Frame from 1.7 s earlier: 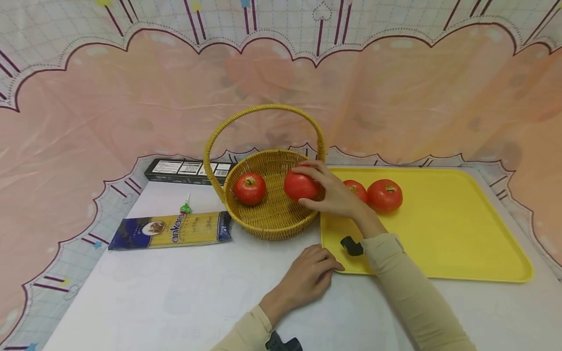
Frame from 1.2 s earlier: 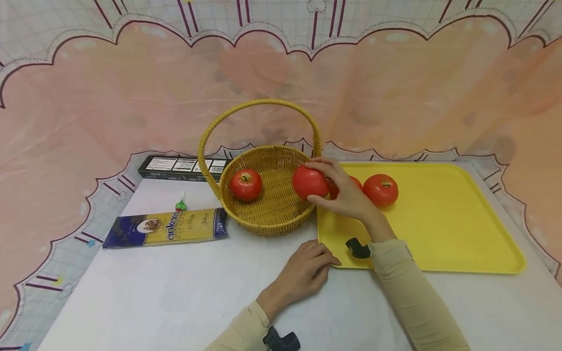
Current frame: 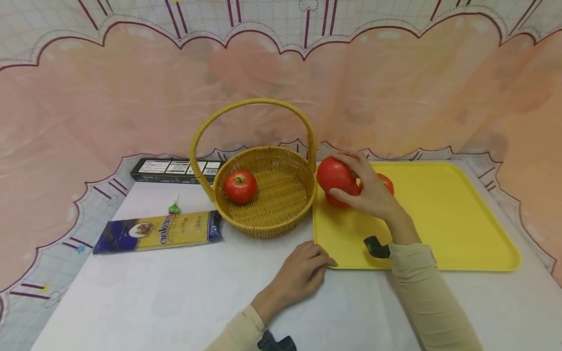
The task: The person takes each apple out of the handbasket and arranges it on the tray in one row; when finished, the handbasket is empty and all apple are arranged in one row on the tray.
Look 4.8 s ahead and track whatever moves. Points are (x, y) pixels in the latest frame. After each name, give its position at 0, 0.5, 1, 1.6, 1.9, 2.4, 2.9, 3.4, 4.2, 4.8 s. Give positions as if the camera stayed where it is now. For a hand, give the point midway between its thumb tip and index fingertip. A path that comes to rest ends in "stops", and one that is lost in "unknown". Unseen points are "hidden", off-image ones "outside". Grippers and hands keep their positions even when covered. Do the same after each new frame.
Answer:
red apple: (335, 175) (346, 171) (353, 172) (368, 169) (374, 168) (384, 169) (390, 169) (399, 171) (408, 174) (409, 179)
right hand: (326, 175) (337, 170) (344, 171) (358, 166) (362, 165) (370, 164) (379, 163) (387, 163) (397, 166) (398, 170)

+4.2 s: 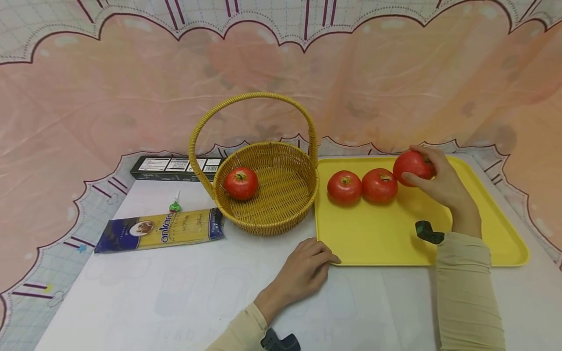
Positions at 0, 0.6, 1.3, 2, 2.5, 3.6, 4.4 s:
red apple: (413, 169) (414, 174) (411, 179) stops
right hand: (401, 160) (402, 164) (396, 173) (396, 173) (394, 168) (360, 165) (333, 174)

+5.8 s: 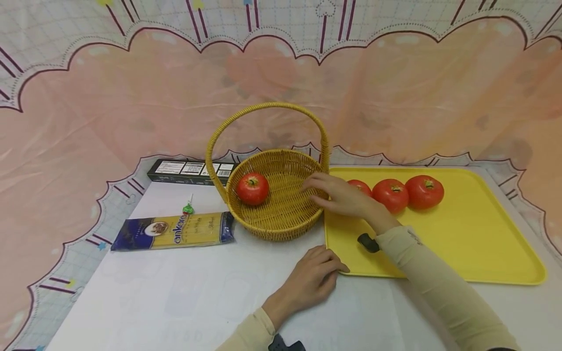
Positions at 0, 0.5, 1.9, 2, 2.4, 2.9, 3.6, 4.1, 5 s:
right hand: (299, 196) (289, 199) (262, 192) (260, 191) (253, 191) (252, 181) (241, 188) (240, 189) (241, 197)

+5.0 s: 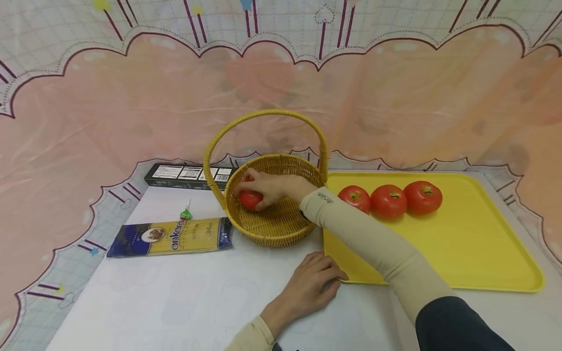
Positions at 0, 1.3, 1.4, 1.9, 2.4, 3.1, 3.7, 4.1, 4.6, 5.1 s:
red apple: (251, 196) (253, 194) (254, 193) (255, 195) (259, 190) (268, 183) (276, 182) (282, 182) (290, 182) (301, 185)
right hand: (240, 203) (241, 197) (241, 197) (242, 200) (246, 194) (253, 185) (261, 183) (268, 184) (277, 185) (289, 188)

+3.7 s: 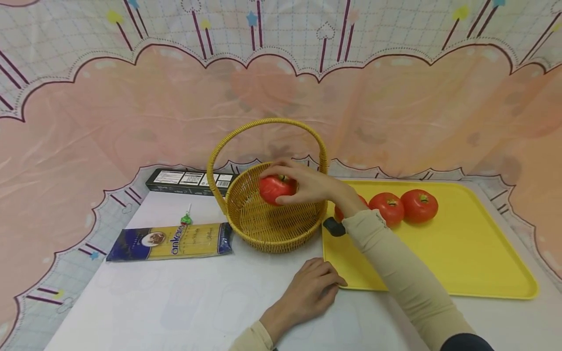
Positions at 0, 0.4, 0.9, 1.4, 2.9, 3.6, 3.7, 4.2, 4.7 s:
red apple: (278, 188) (283, 188) (291, 189) (302, 191) (338, 194) (351, 193) (353, 193) (363, 190) (372, 185)
right hand: (263, 190) (269, 190) (278, 192) (290, 194) (328, 194) (340, 195) (342, 194) (348, 190) (360, 184)

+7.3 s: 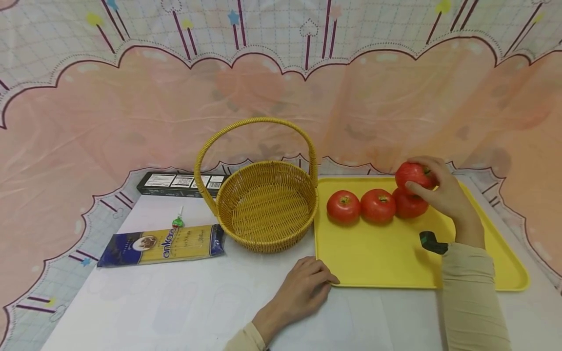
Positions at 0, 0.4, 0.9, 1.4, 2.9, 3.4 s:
red apple: (415, 178) (422, 179) (423, 176) (429, 176) (444, 192) (443, 197)
right hand: (400, 172) (407, 173) (409, 170) (416, 170) (429, 189) (426, 192)

